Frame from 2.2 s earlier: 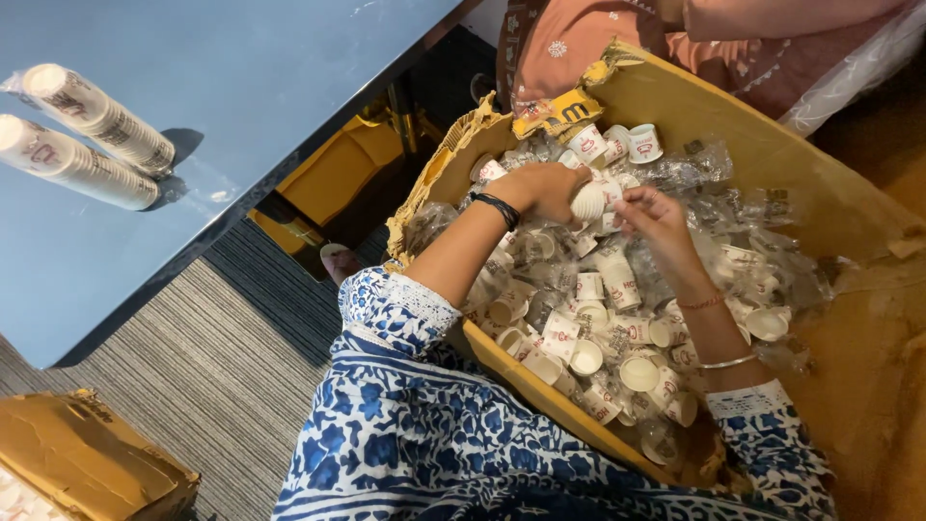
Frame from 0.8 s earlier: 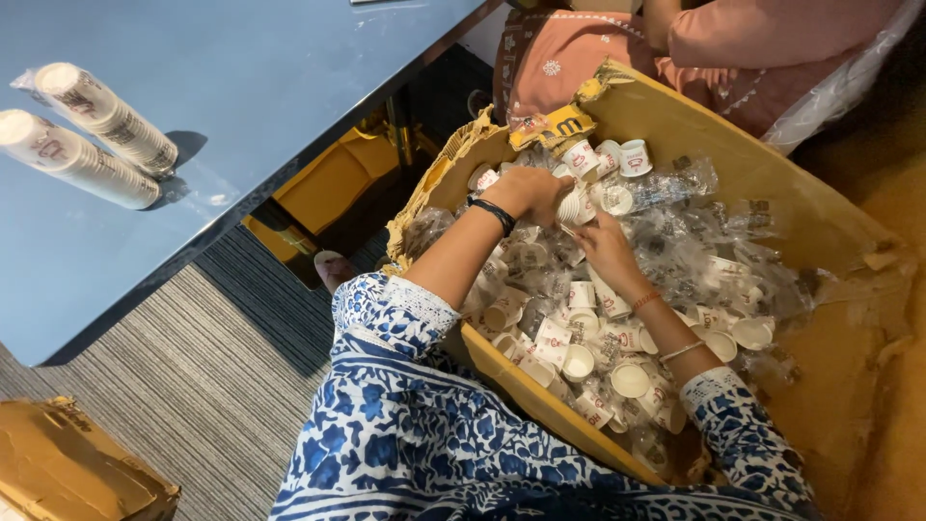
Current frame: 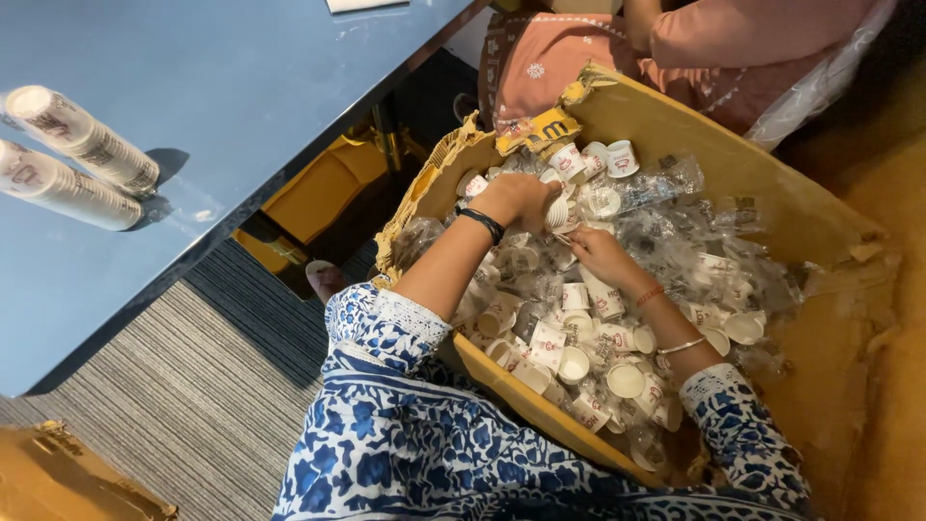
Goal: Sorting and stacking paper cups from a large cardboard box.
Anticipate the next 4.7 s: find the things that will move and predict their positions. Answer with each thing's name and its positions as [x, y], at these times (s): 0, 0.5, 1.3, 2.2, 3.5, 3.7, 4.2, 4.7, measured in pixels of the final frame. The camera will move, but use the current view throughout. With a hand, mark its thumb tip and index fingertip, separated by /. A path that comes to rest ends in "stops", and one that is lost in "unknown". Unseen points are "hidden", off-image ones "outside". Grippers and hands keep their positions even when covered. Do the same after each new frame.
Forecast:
stack of white paper cups: [556, 211] [554, 210] [554, 214] [556, 222] [552, 215] [558, 220] [579, 210] [571, 221]
white paper cup: hidden hidden hidden hidden [639, 216] [639, 216] [614, 192] hidden
left hand: [542, 238]/[552, 193] [538, 232]/[550, 194] [540, 241]/[551, 195] [543, 248]/[558, 205] [537, 244]/[540, 200] [544, 243]/[547, 205] [570, 240]/[585, 181] [559, 250]/[582, 205]
right hand: [571, 246]/[568, 243] [586, 256]/[571, 237] [581, 244]/[579, 230] [593, 226]/[581, 213] [657, 215]/[652, 180] [599, 234]/[589, 226] [632, 205]/[618, 215] [609, 216]/[595, 225]

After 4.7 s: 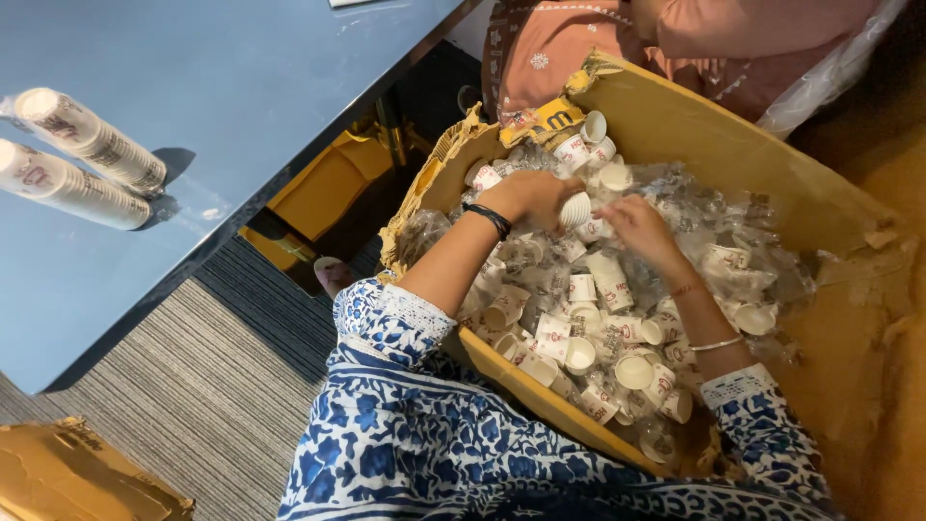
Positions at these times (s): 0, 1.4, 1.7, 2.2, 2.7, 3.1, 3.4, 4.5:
stack of white paper cups: [572, 210] [706, 149] [717, 145] [708, 151] [714, 154] [696, 159] [675, 169] [652, 186]
clear plastic sleeve: hidden hidden [559, 159] [533, 208] [565, 206] [583, 204] [586, 202] [569, 204]
left hand: [560, 239]/[583, 193] [540, 192]/[538, 190] [542, 125]/[522, 127] [552, 307]/[516, 264] [542, 229]/[538, 226] [580, 202]/[573, 213] [586, 193]/[579, 206] [575, 192]/[567, 193]
right hand: [611, 204]/[596, 214] [747, 165]/[699, 132] [752, 166]/[705, 127] [743, 176]/[691, 146] [754, 176]/[694, 143] [740, 172]/[679, 152] [727, 170]/[660, 155] [700, 177]/[645, 177]

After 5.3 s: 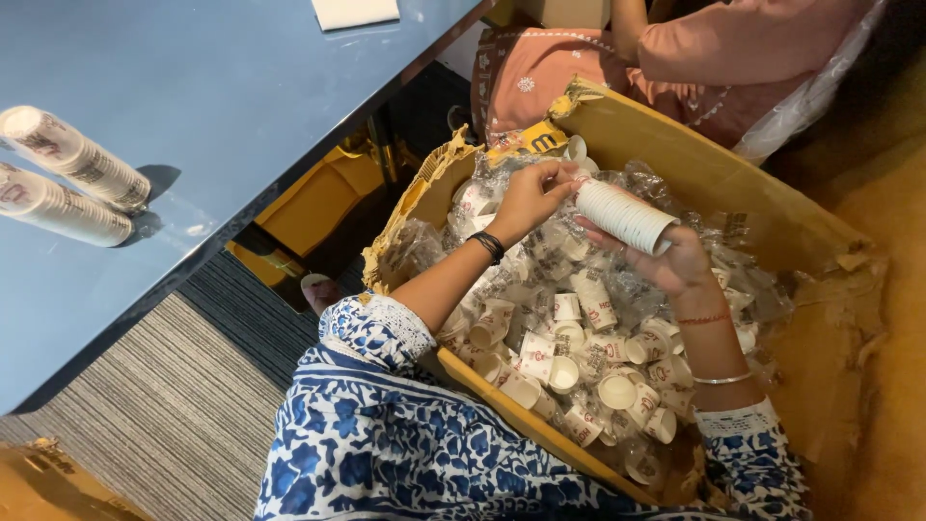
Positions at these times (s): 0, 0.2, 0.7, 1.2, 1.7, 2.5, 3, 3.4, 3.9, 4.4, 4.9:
stack of white paper cups: [624, 216] [618, 212] [613, 217] [548, 222] [612, 252] [600, 214] [571, 249] [600, 215] [550, 125] [40, 257] [51, 258]
clear plastic sleeve: [570, 195] [575, 197] [604, 220] [552, 222] [616, 241] [605, 201] [574, 245] [600, 215] [550, 125] [32, 257] [49, 257]
left hand: [576, 183]/[564, 189] [575, 189]/[565, 187] [600, 215]/[591, 209] [614, 261]/[610, 252] [619, 220]/[611, 201] [603, 241]/[610, 163] [574, 266]/[584, 223] [579, 192]/[587, 166] [563, 172]/[558, 119] [98, 231]/[45, 268] [130, 240]/[3, 288]
right hand: [648, 220]/[605, 188] [636, 220]/[609, 200] [633, 225]/[630, 219] [615, 243]/[627, 245] [645, 217]/[662, 218] [670, 193]/[662, 185] [596, 232]/[608, 209] [642, 203]/[650, 170] [650, 198]/[636, 183] [656, 193]/[641, 190] [610, 228]/[603, 228]

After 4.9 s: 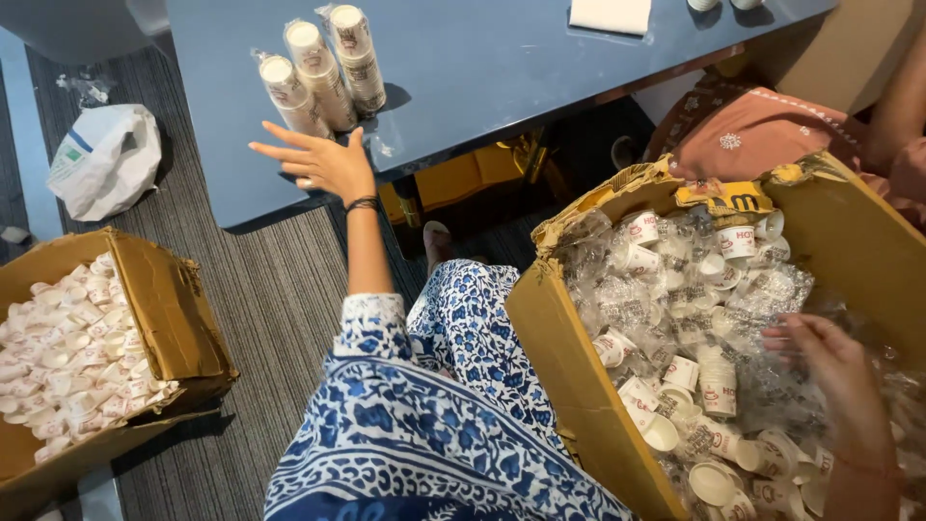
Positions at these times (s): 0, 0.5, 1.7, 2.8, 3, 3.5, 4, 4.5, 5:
short stack of white paper cups: hidden hidden hidden [785, 314] [773, 327] [750, 322] [716, 272] [723, 313] [759, 289]
left hand: [358, 129]/[268, 126] outside [730, 320]/[777, 274] [772, 358]/[828, 309] [769, 361]/[814, 299] [728, 345]/[759, 320] [708, 307]/[711, 275] [711, 353]/[718, 312] [755, 323]/[783, 295]
right hand: [797, 320]/[783, 316] [658, 408]/[654, 359] [656, 391]/[650, 370] [816, 329]/[824, 317] [822, 326]/[847, 305] [753, 345]/[784, 291] [684, 376]/[686, 358] [723, 342]/[736, 310] [745, 337]/[771, 311]

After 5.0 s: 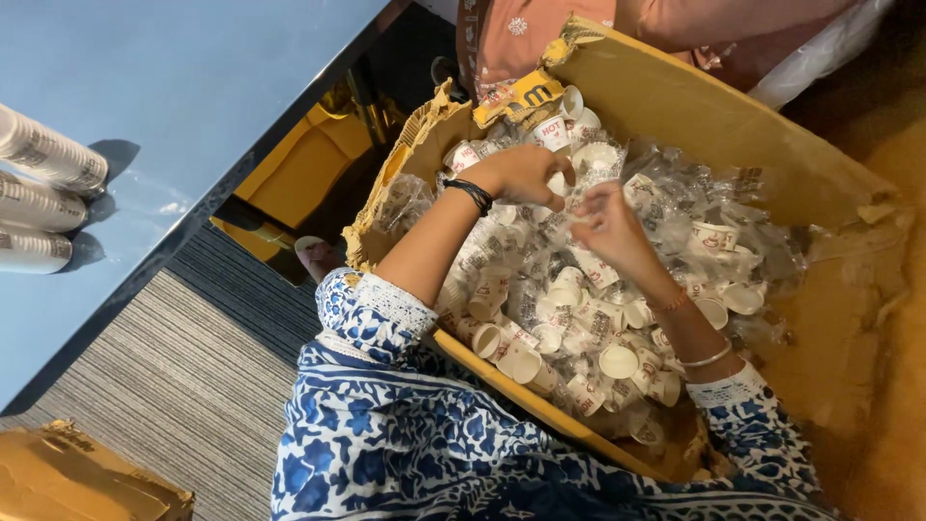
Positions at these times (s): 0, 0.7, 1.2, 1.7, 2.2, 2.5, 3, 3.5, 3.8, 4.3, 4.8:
short stack of white paper cups: [556, 182] [555, 193] [558, 195] [563, 188] [580, 196] [566, 186] [555, 186] [554, 192] [571, 183] [568, 168] [574, 172]
white paper cup: hidden [596, 208] [617, 201] [619, 193] [629, 187] hidden hidden hidden hidden hidden hidden
white paper cup: hidden hidden hidden hidden hidden hidden hidden [564, 226] [602, 159] [602, 157] [628, 160]
left hand: [564, 215]/[578, 177] [555, 225]/[565, 193] [570, 231]/[569, 200] [576, 227]/[581, 182] [588, 226]/[606, 149] [571, 216]/[573, 183] [548, 215]/[540, 182] [540, 222]/[535, 197] [577, 219]/[576, 169] [589, 198]/[582, 171] [592, 204]/[587, 170]
right hand: [568, 229]/[578, 195] [613, 200]/[607, 191] [629, 190]/[626, 182] [629, 188]/[630, 173] [643, 185]/[650, 177] [577, 228]/[568, 220] [502, 322]/[504, 283] [568, 249]/[552, 210] [585, 209]/[599, 151] [593, 207]/[600, 161] [624, 175]/[646, 142]

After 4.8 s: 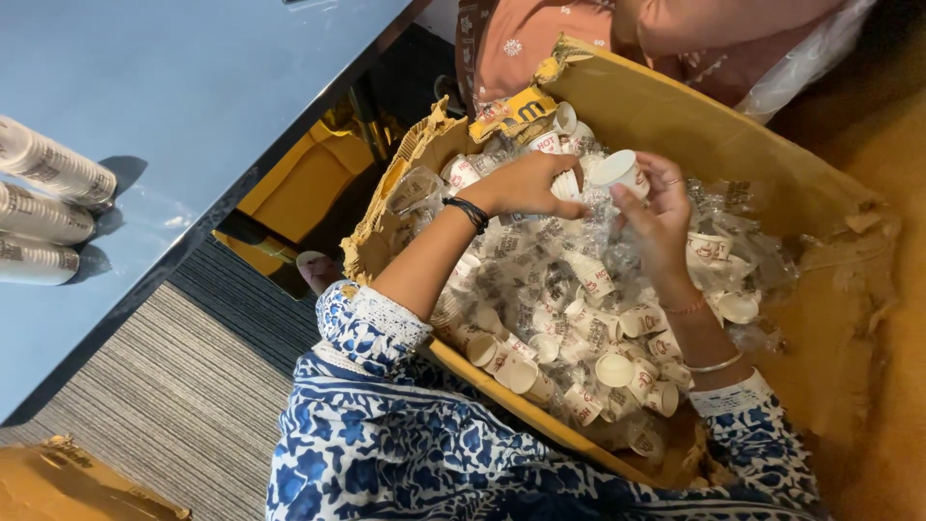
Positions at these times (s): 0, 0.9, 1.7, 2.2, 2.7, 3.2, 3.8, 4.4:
short stack of white paper cups: [566, 185] [566, 189] [564, 208] [562, 209] [558, 224] [561, 226] [578, 202] [576, 206]
white paper cup: [619, 174] [627, 202] hidden hidden hidden hidden hidden hidden
white paper cup: hidden hidden [591, 202] [585, 208] [565, 224] hidden hidden hidden
left hand: [584, 217]/[579, 183] [579, 218]/[580, 176] [580, 234]/[576, 181] [585, 236]/[573, 200] [564, 252]/[552, 216] [560, 260]/[558, 213] [566, 226]/[567, 183] [568, 228]/[576, 173]
right hand: [615, 189]/[636, 156] [627, 186]/[621, 176] [603, 211]/[620, 172] [587, 226]/[634, 154] [574, 251]/[631, 154] [582, 247]/[615, 151] [596, 196]/[617, 156] [568, 223]/[589, 176]

